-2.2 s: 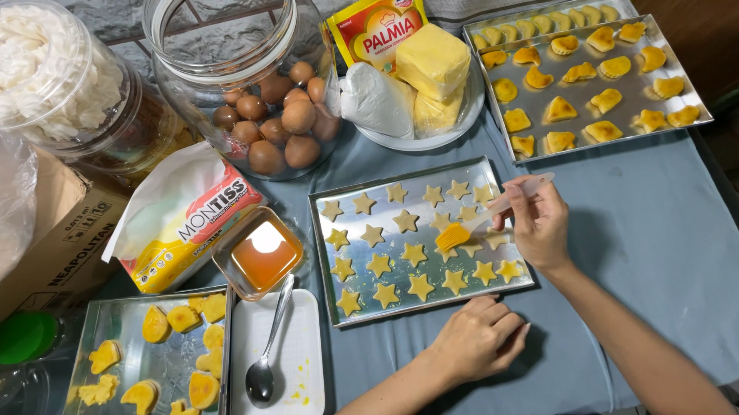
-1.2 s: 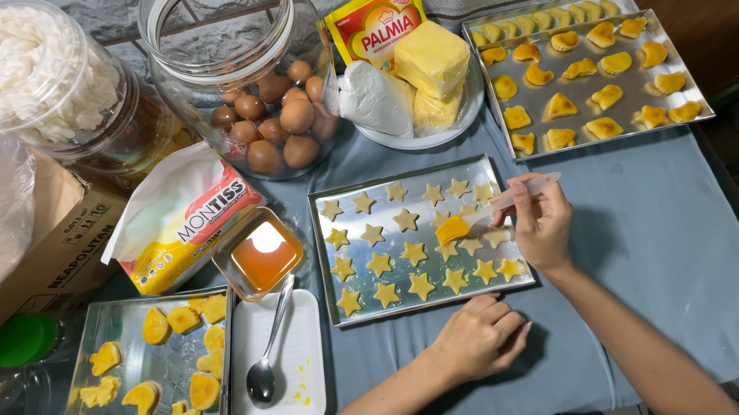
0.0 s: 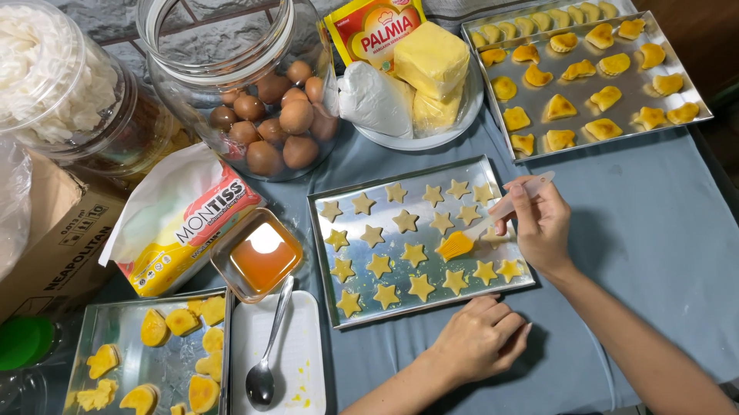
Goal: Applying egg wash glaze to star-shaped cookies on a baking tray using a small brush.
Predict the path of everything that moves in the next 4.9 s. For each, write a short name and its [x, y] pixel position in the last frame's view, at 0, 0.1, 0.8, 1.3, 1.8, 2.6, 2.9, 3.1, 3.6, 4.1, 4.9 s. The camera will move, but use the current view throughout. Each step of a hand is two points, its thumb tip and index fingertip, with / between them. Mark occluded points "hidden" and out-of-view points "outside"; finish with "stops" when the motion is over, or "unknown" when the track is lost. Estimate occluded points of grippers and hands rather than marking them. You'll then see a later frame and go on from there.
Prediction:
pastry brush with orange bristles and translucent handle: [493, 216] [491, 214] [504, 207] [499, 213] [494, 215] [495, 217] [503, 211] [499, 219] [500, 217] [370, 227] [306, 261]
right hand: [514, 189]/[509, 195] [510, 191]/[505, 194] [532, 183]/[525, 187] [524, 189]/[518, 192] [516, 192]/[510, 192] [516, 191]/[511, 192] [530, 189]/[522, 194] [514, 198]/[510, 202] [523, 192]/[517, 199] [399, 209]/[387, 214] [315, 270]/[313, 262]

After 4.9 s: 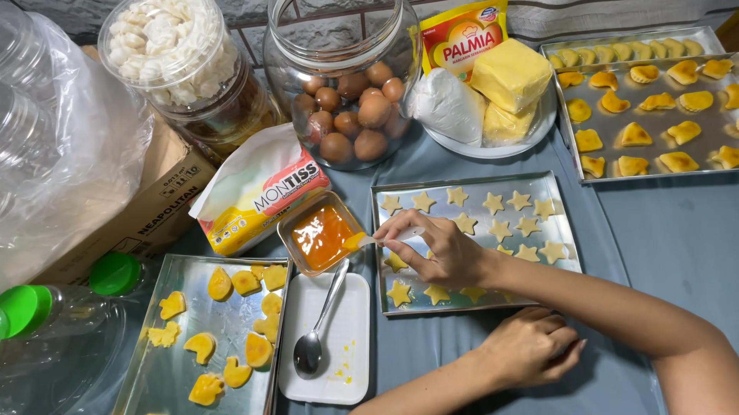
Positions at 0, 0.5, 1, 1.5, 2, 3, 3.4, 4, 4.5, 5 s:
pastry brush with orange bristles and translucent handle: [385, 237] [394, 236] [509, 196] [562, 222] [560, 224] [564, 223] [563, 225] [554, 228] [577, 221] [584, 216]
right hand: [391, 246]/[390, 240] [401, 244]/[402, 237] [541, 169]/[535, 172] [585, 197]/[580, 201] [587, 200]/[582, 202] [590, 199]/[586, 203] [590, 202]/[586, 205] [576, 207]/[573, 208] [601, 193]/[596, 198] [609, 192]/[605, 196]

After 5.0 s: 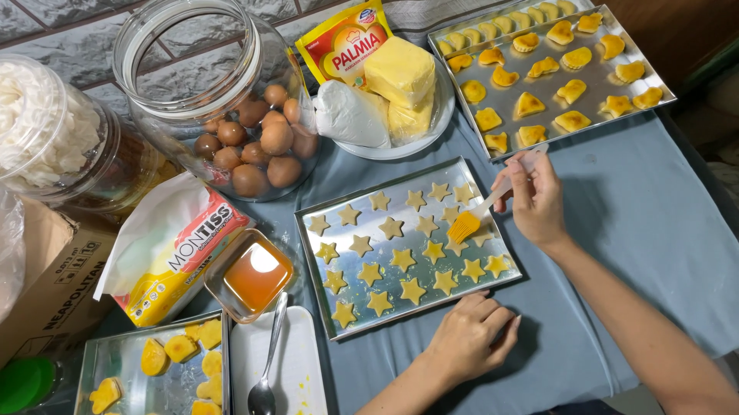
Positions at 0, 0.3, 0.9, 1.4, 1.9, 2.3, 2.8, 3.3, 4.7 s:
pastry brush with orange bristles and translucent handle: [497, 194] [492, 200] [497, 203] [493, 216] [486, 218] [449, 207] [284, 271] [280, 268] [300, 265]
right hand: [511, 166]/[511, 170] [502, 173]/[502, 177] [512, 180]/[508, 185] [500, 205]/[498, 208] [492, 205]/[490, 210] [472, 177]/[467, 180] [292, 278]/[281, 269] [306, 271]/[292, 267] [316, 268]/[304, 259]

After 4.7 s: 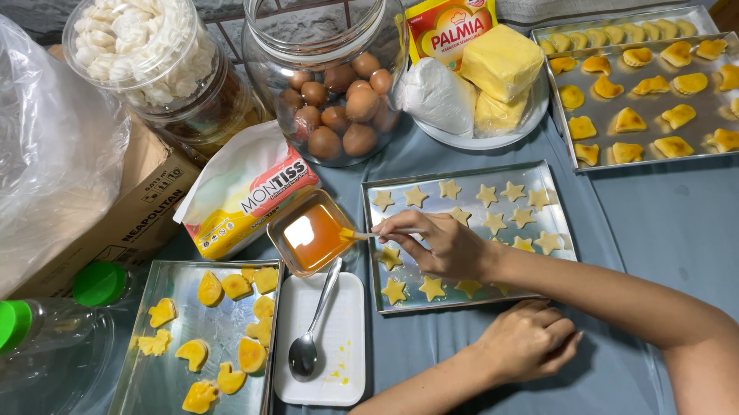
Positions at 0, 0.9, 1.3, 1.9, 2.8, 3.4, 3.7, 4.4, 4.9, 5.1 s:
pastry brush with orange bristles and translucent handle: [379, 235] [581, 215] [578, 215] [576, 218] [584, 211] [593, 212] [587, 217] [612, 214] [611, 222] [602, 227]
right hand: [394, 241]/[385, 230] [620, 184]/[606, 192] [613, 187]/[598, 196] [610, 189]/[596, 197] [627, 186]/[608, 193] [632, 186]/[614, 193] [620, 189]/[605, 196] [649, 189]/[628, 195] [639, 208]/[623, 211] [625, 215]/[615, 222]

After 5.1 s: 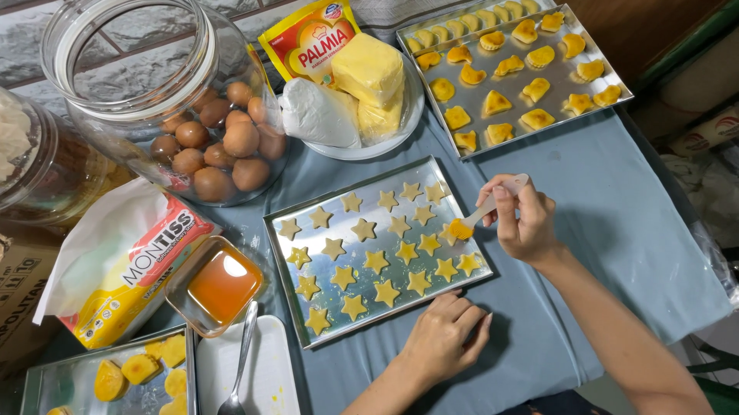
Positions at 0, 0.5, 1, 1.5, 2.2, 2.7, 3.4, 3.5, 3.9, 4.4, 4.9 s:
pastry brush with orange bristles and translucent handle: [487, 206] [488, 207] [482, 209] [481, 209] [480, 210] [484, 205] [485, 207] [492, 205] [485, 211] [472, 225] [464, 233]
right hand: [502, 191]/[498, 199] [505, 192]/[497, 194] [495, 199]/[488, 198] [494, 197]/[486, 199] [491, 198]/[484, 198] [499, 192]/[489, 193] [499, 194]/[489, 194] [505, 195]/[500, 197] [498, 205]/[496, 211] [479, 226]/[473, 218] [466, 235]/[463, 226]

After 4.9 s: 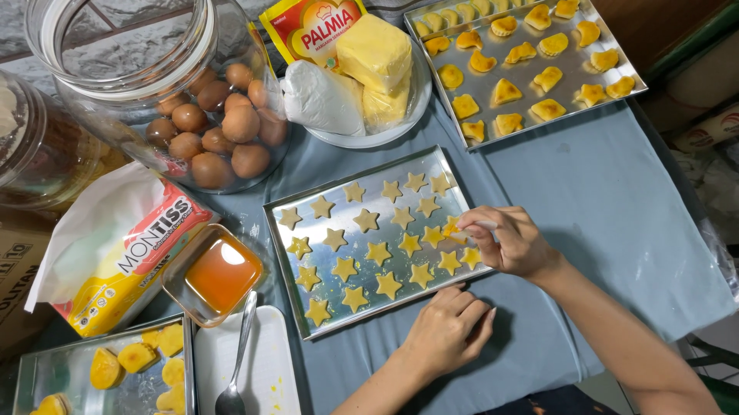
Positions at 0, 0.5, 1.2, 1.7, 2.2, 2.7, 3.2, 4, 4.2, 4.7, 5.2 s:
pastry brush with orange bristles and translucent handle: [471, 228] [486, 218] [382, 222] [246, 266] [270, 262] [504, 177] [500, 188] [498, 200] [498, 201] [496, 206] [489, 202]
right hand: [473, 231]/[470, 221] [497, 218]/[490, 212] [408, 196]/[402, 193] [255, 267]/[251, 261] [281, 263]/[275, 256] [544, 139]/[532, 148] [522, 157]/[512, 164] [511, 181]/[503, 185] [509, 186]/[502, 186] [509, 192]/[502, 193] [499, 190]/[493, 188]

